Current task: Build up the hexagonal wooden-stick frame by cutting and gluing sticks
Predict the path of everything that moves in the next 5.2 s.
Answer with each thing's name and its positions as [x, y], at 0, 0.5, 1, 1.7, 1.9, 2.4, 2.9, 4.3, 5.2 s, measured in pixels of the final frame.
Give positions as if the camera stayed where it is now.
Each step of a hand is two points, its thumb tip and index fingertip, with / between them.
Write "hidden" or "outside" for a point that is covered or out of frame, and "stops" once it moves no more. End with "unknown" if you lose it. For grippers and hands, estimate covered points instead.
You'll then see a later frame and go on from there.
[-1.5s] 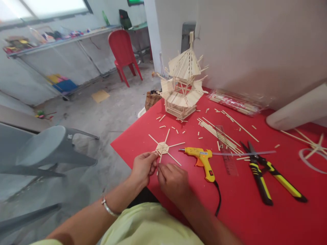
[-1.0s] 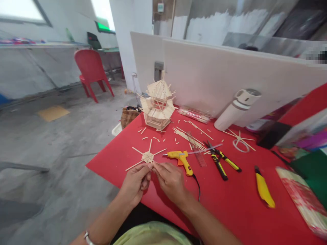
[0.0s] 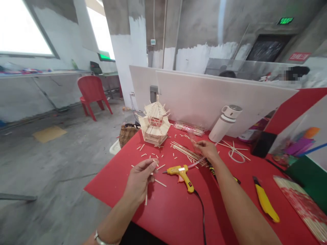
clear plastic ruler: [195, 143] [176, 185] [173, 189] [171, 191] [171, 191] [170, 192] [170, 193] [174, 157] [174, 157]
short wooden stick piece: [155, 162] [154, 161] [153, 164] [152, 165] [152, 165] [151, 165] [152, 166] [136, 185] [141, 189]
left hand: [158, 163]/[155, 162] [158, 162]/[156, 158] [155, 163]/[154, 158] [153, 164]/[152, 158] [153, 164]/[152, 159] [153, 165]/[152, 159] [153, 165]/[152, 162] [138, 185]/[135, 186] [142, 183]/[141, 192]
right hand: [195, 144]/[196, 146] [173, 174]/[170, 177] [170, 178]/[169, 182] [168, 180]/[167, 184] [168, 181]/[167, 185] [167, 181]/[166, 187] [166, 182]/[166, 187] [172, 180]/[174, 182] [180, 180]/[181, 178]

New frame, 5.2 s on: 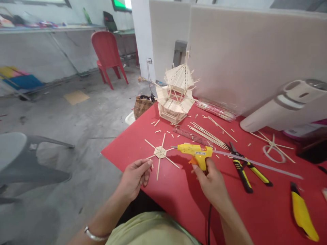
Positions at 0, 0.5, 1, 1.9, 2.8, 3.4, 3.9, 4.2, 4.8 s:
yellow hot glue gun: [197, 152] [180, 152] [176, 148] [168, 145] stops
left hand: [153, 160]/[151, 168] [150, 159]/[147, 165] [147, 151]/[144, 157] [151, 157]/[148, 161] [150, 159]/[148, 155] [151, 159]/[149, 152] stops
right hand: [196, 165]/[197, 163] [177, 161]/[186, 156] [179, 157]/[184, 149] [175, 152]/[177, 147] stops

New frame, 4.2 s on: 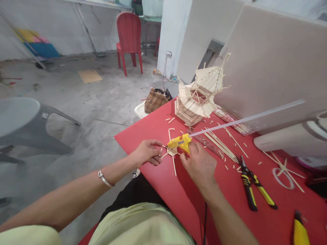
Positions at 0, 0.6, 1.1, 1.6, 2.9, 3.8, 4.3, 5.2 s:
yellow hot glue gun: [182, 142] [182, 143] [181, 142] [181, 142] [180, 143] [183, 150] [183, 150] [182, 145]
right hand: [188, 151]/[189, 146] [188, 151]/[190, 147] [187, 151]/[190, 146] [187, 151]/[189, 145] [187, 151]/[189, 145] [193, 159]/[193, 152] [192, 159]/[192, 152] [190, 153]/[191, 148]

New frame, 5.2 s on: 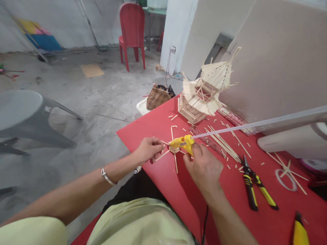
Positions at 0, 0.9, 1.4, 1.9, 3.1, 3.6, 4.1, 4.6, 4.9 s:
yellow hot glue gun: [184, 143] [192, 150] [215, 167] [215, 172] [215, 172] [215, 172] [217, 167] stops
left hand: [165, 147]/[163, 148] [166, 146]/[165, 150] [168, 144]/[164, 149] [169, 144]/[166, 148] [174, 145]/[168, 150] stops
right hand: [193, 151]/[194, 146] [196, 159]/[200, 154] [210, 173]/[217, 177] [189, 176]/[187, 173] [180, 174]/[178, 171] [202, 193]/[196, 184] [212, 178]/[210, 178] [177, 177]/[176, 168] [178, 176]/[177, 169]

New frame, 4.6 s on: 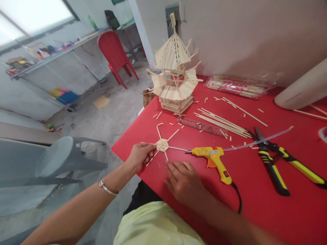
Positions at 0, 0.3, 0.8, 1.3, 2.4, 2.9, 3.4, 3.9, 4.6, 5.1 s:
left hand: [157, 145]/[153, 152] [158, 145]/[154, 152] [158, 146]/[154, 152] [158, 145]/[154, 152] [157, 146]/[155, 146] stops

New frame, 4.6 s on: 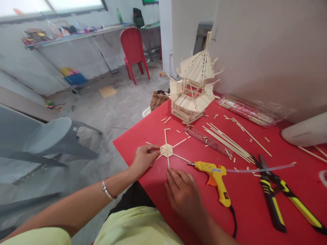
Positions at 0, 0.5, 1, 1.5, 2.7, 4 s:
yellow hot glue gun: [215, 172] [215, 172] [215, 172] [215, 172] [240, 195] [215, 170]
left hand: [161, 151]/[160, 149] [160, 151]/[160, 149] [154, 158]/[157, 156] [152, 188]/[150, 193] [146, 155]/[148, 157] [163, 120]/[163, 121]
right hand: [169, 182]/[165, 174] [168, 183]/[165, 174] [162, 190]/[156, 181] unknown

